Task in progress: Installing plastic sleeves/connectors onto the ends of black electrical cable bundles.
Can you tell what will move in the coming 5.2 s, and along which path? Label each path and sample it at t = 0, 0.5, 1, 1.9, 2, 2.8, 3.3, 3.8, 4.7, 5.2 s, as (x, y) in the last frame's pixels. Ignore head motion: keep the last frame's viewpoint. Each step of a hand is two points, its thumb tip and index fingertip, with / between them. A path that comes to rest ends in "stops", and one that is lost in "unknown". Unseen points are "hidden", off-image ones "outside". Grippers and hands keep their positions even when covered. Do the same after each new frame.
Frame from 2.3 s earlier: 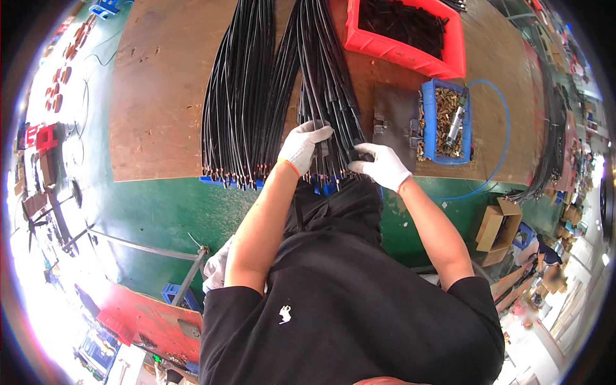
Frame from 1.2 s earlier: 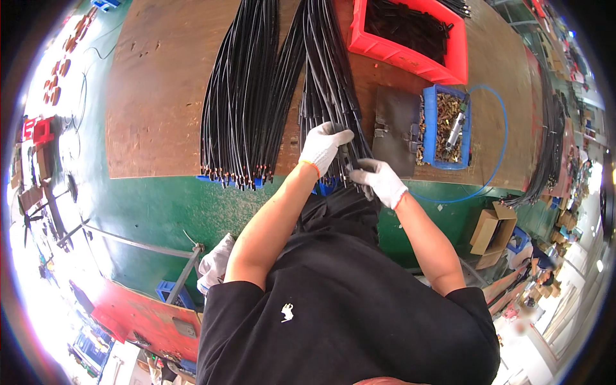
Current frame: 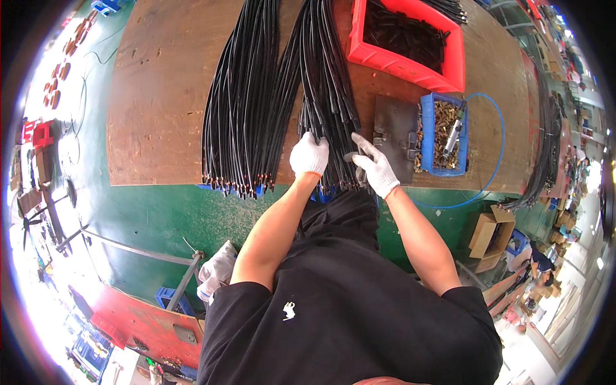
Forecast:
handful of black plastic sleeves: (361, 173) (356, 157) (371, 188) hidden hidden (370, 181) (360, 178) (343, 194) (329, 183) (327, 184)
left hand: (325, 141)/(317, 146) (331, 132)/(334, 144) (327, 121)/(333, 129) (343, 155)/(349, 158) (345, 158)/(350, 161) (290, 132)/(281, 122) (285, 133)/(280, 130) (301, 128)/(301, 134) (315, 143)/(311, 140) (287, 137)/(285, 140)
right hand: (359, 158)/(356, 139) (352, 167)/(354, 151) (366, 197)/(369, 178) (332, 133)/(334, 138) (332, 126)/(335, 132) (368, 157)/(364, 158) (363, 163)/(360, 152) (339, 174)/(333, 167) (321, 189)/(318, 184) (301, 107)/(307, 101)

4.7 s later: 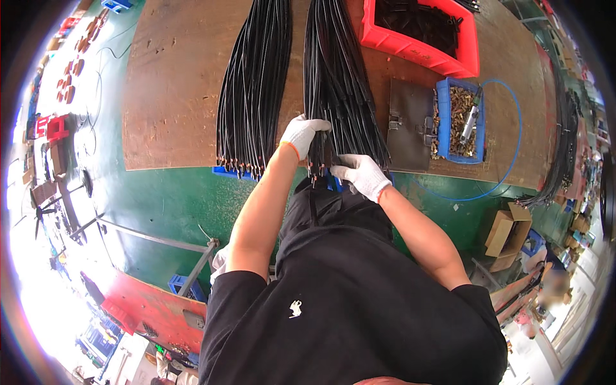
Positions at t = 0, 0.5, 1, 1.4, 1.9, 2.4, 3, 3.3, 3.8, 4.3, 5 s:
bundle of black cables: (338, 79) (343, 66) (330, 73) (332, 73) (336, 73) (334, 72) (326, 71) (327, 63) (326, 63) (328, 59) (332, 63)
handful of black plastic sleeves: (344, 165) (341, 166) (339, 167) (337, 168) (338, 177) hidden hidden hidden hidden hidden hidden
left hand: (330, 124)/(325, 122) (301, 118)/(299, 122) (316, 120)/(317, 125) (318, 124)/(317, 123) (328, 124)/(325, 122) (300, 121)/(299, 121) (301, 126)/(294, 127) (298, 118)/(287, 118) (299, 122)/(287, 122) (299, 122)/(288, 121) (301, 112)/(298, 115)
right hand: (335, 171)/(332, 167) (315, 90)/(322, 85) (325, 130)/(321, 123) (335, 176)/(332, 167) (338, 184)/(335, 175) (316, 109)/(324, 107) (382, 116)/(378, 114) (435, 77)/(439, 71) (403, 41)/(417, 44) (413, 43)/(422, 31) (413, 54)/(416, 35)

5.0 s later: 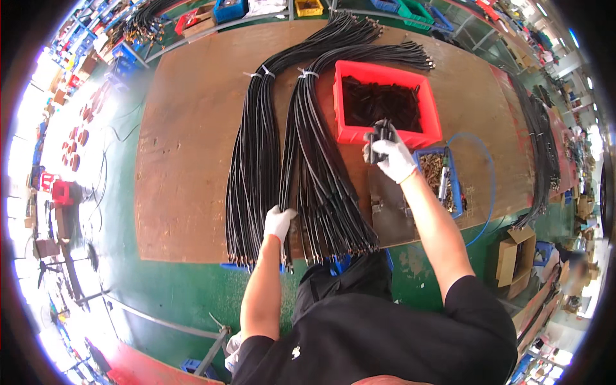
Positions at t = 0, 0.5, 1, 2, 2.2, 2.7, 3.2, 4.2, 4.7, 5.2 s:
bundle of black cables: (318, 164) (320, 161) (320, 169) (322, 179) (322, 178) (318, 173) (319, 177) (319, 168) (317, 170) (320, 173)
handful of black plastic sleeves: (380, 138) (345, 215) (349, 224) (355, 258) (355, 254) (323, 188) (328, 207) (325, 213) (333, 225) (356, 251)
left hand: (297, 210)/(295, 213) (317, 219)/(319, 223) (315, 224)/(318, 227) (325, 220)/(327, 222) (327, 221)/(327, 222) (301, 220)/(302, 226) (310, 217)/(315, 221) (309, 216)/(318, 220) (318, 216)/(324, 219) (325, 214)/(328, 220)
right hand: (380, 146)/(381, 127) (340, 224)/(341, 205) (343, 237)/(345, 218) (356, 274)/(351, 250) (351, 269)/(351, 247) (317, 201)/(328, 182) (317, 216)/(326, 201) (315, 220)/(324, 213) (326, 233)/(332, 225) (348, 262)/(355, 250)

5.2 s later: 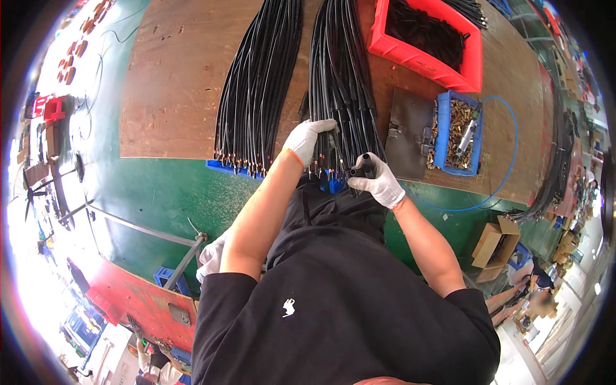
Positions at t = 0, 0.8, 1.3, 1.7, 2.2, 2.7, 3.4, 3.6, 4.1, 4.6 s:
handful of black plastic sleeves: (363, 171) (344, 109) (346, 103) (343, 116) (345, 134) (359, 164) (361, 180) (356, 166) (346, 82) (357, 150)
left hand: (335, 121)/(337, 129) (322, 122)/(321, 129) (335, 122)/(335, 124) (329, 121)/(330, 130) (319, 119)/(322, 130) (331, 122)/(331, 126) (334, 122)/(334, 125) (339, 123)/(336, 126) (311, 115)/(315, 125) (332, 120)/(334, 123)
right hand: (351, 181)/(362, 170) (332, 120)/(340, 115) (344, 94)/(345, 93) (338, 126)/(344, 110) (336, 144)/(341, 132) (351, 176)/(350, 158) (354, 191)/(353, 174) (346, 171)/(350, 162) (334, 89)/(343, 88) (352, 160)/(351, 154)

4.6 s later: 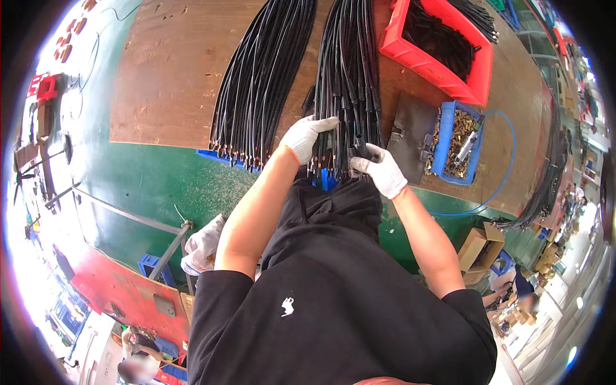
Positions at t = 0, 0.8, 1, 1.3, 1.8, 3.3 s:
handful of black plastic sleeves: (361, 151) (352, 148) (346, 112) (349, 71) (343, 137) hidden
left hand: (339, 119)/(339, 121) (345, 123)/(344, 123) (327, 118)/(327, 124) (316, 113)/(317, 122) (324, 117)/(324, 119) (312, 101)/(317, 114)
right hand: (355, 162)/(353, 155) (345, 148)/(344, 146) (333, 119)/(343, 118) (340, 76)/(344, 85) (344, 143)/(343, 136) (326, 85)/(328, 90)

